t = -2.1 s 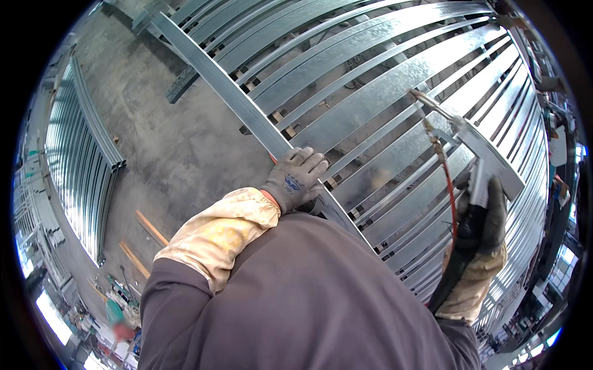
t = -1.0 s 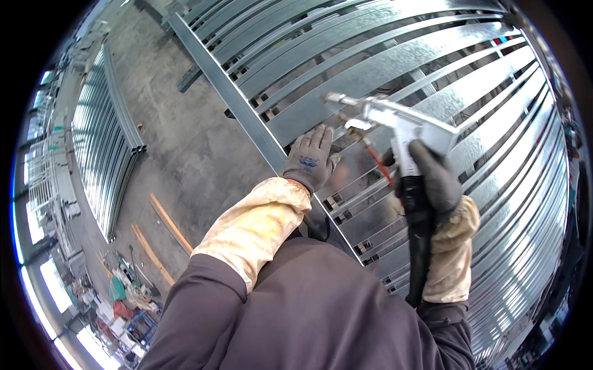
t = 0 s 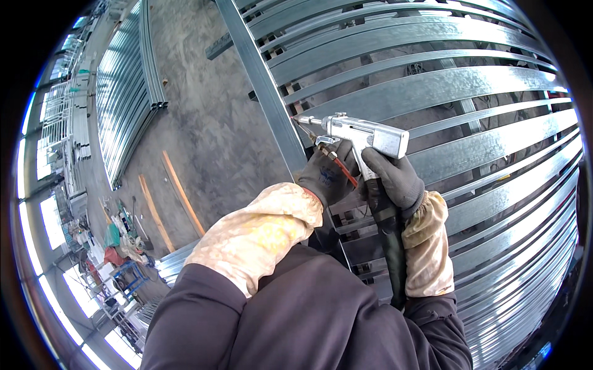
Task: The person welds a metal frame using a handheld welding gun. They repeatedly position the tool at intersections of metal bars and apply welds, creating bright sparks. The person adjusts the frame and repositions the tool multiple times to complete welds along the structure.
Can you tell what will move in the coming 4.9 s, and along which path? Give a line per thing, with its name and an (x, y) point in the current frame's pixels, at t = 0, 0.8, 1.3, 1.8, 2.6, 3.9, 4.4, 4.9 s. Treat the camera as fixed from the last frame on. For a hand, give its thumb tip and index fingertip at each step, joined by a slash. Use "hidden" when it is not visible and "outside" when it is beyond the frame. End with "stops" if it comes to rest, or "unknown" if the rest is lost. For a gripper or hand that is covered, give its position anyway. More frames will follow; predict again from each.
left hand: (351, 173)/(352, 157) (352, 169)/(354, 155) (355, 170)/(353, 155) (354, 174)/(351, 155) (346, 197)/(354, 183) (343, 197)/(347, 186) stops
right hand: (364, 151)/(358, 142) (363, 151)/(357, 151) (364, 153)/(358, 153) (366, 152)/(359, 154) (367, 159)/(358, 154) (367, 159)/(360, 167) (367, 162)/(360, 163) (367, 165)/(358, 165)

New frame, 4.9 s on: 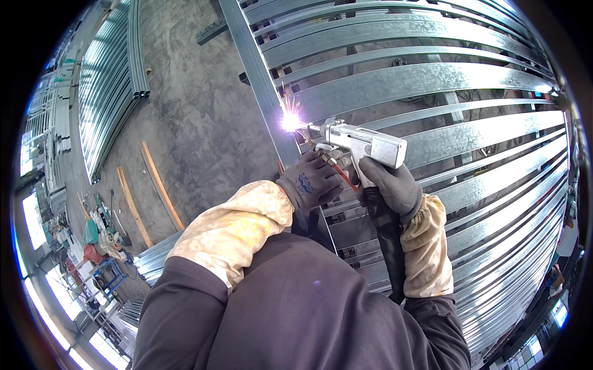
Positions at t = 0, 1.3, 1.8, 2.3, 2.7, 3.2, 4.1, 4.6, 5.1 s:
silver handheld welding gun: (362, 148) (365, 155) (366, 158) (376, 164) (366, 156) stops
left hand: (334, 191)/(339, 180) (331, 189)/(343, 175) (332, 188)/(344, 176) (329, 194)/(336, 182) (323, 195)/(331, 169) stops
right hand: (362, 162)/(352, 161) (364, 171)/(355, 165) (365, 174)/(356, 172) (377, 178)/(366, 181) (364, 172)/(356, 166) stops

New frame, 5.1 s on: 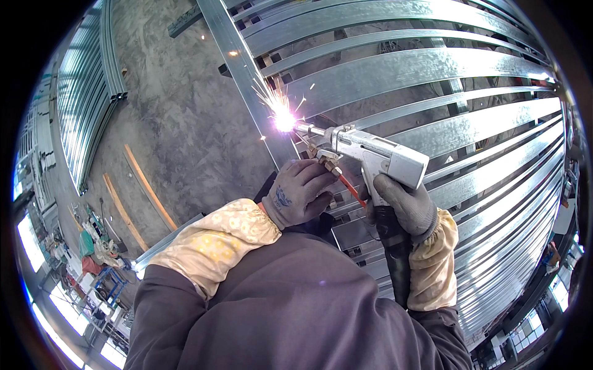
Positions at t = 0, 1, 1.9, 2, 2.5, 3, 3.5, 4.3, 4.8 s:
silver handheld welding gun: (377, 159) (377, 161) (376, 160) (377, 161) (385, 163) (455, 186) (456, 193) (430, 211) (389, 185)
left hand: (324, 196)/(336, 173) (324, 198)/(336, 176) (323, 198)/(335, 176) (322, 198)/(335, 176) (323, 199)/(334, 174) (372, 178)/(370, 141) (373, 154)/(364, 134) (353, 112)/(383, 77) (356, 118)/(389, 82)
right hand: (377, 180)/(365, 164) (376, 181)/(364, 171) (376, 181)/(363, 171) (376, 181)/(363, 172) (390, 181)/(376, 175) (455, 208)/(440, 196) (457, 212)/(439, 199) (434, 228)/(417, 212) (391, 199)/(374, 190)

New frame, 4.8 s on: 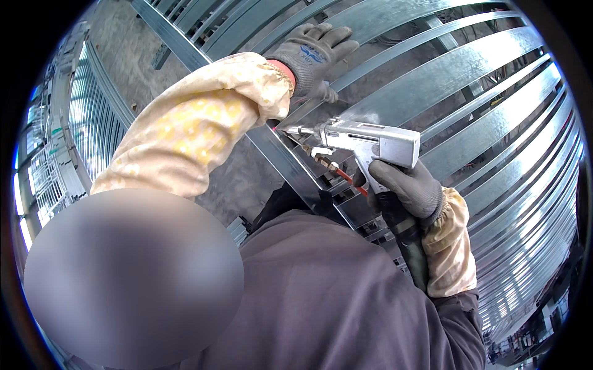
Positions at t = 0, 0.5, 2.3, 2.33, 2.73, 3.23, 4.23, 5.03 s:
silver handheld welding gun: (370, 147) (364, 146) (368, 153) (368, 153) (379, 159) (404, 205) (381, 174) (379, 169)
left hand: (331, 89)/(352, 41) (335, 90)/(354, 41) (334, 91)/(354, 42) (334, 91)/(354, 42) (333, 90)/(353, 43) (367, 128)/(382, 68) (357, 130)/(390, 69) (355, 119)/(393, 70)
right hand: (372, 162)/(358, 157) (366, 160)/(355, 161) (371, 171)/(359, 160) (372, 171)/(359, 160) (383, 177)/(371, 165) (401, 230)/(390, 208) (383, 194)/(370, 181) (383, 188)/(370, 174)

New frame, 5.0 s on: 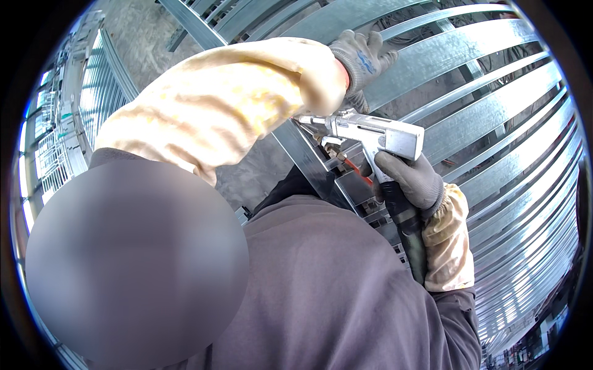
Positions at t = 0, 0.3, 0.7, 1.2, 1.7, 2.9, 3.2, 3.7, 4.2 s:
silver handheld welding gun: (375, 139) (376, 137) (377, 138) (379, 142) (380, 148) (386, 157) (388, 158) (389, 161) (390, 164)
right hand: (379, 155)/(367, 146) (377, 154)/(368, 142) (378, 155)/(366, 142) (381, 160)/(370, 155) (381, 166)/(371, 165) (387, 175)/(377, 175) (387, 176)/(378, 174) (390, 179)/(379, 174) (391, 182)/(380, 177)

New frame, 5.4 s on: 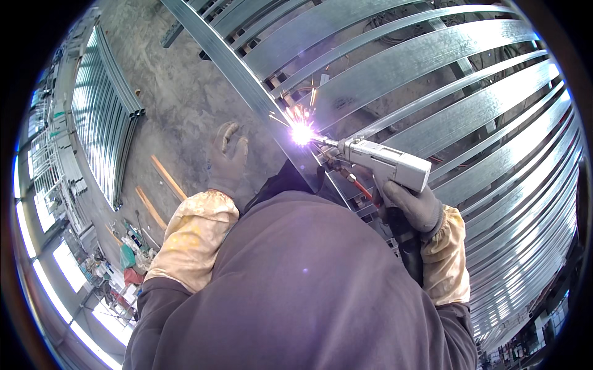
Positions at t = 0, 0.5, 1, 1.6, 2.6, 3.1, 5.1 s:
silver handheld welding gun: (385, 166) (386, 168) (386, 170) (388, 173) (387, 167) (503, 189) outside
right hand: (387, 183)/(374, 178) (387, 187)/(376, 177) (388, 191)/(377, 175) (390, 191)/(378, 178) (387, 185)/(381, 187) (502, 209)/(479, 196) outside

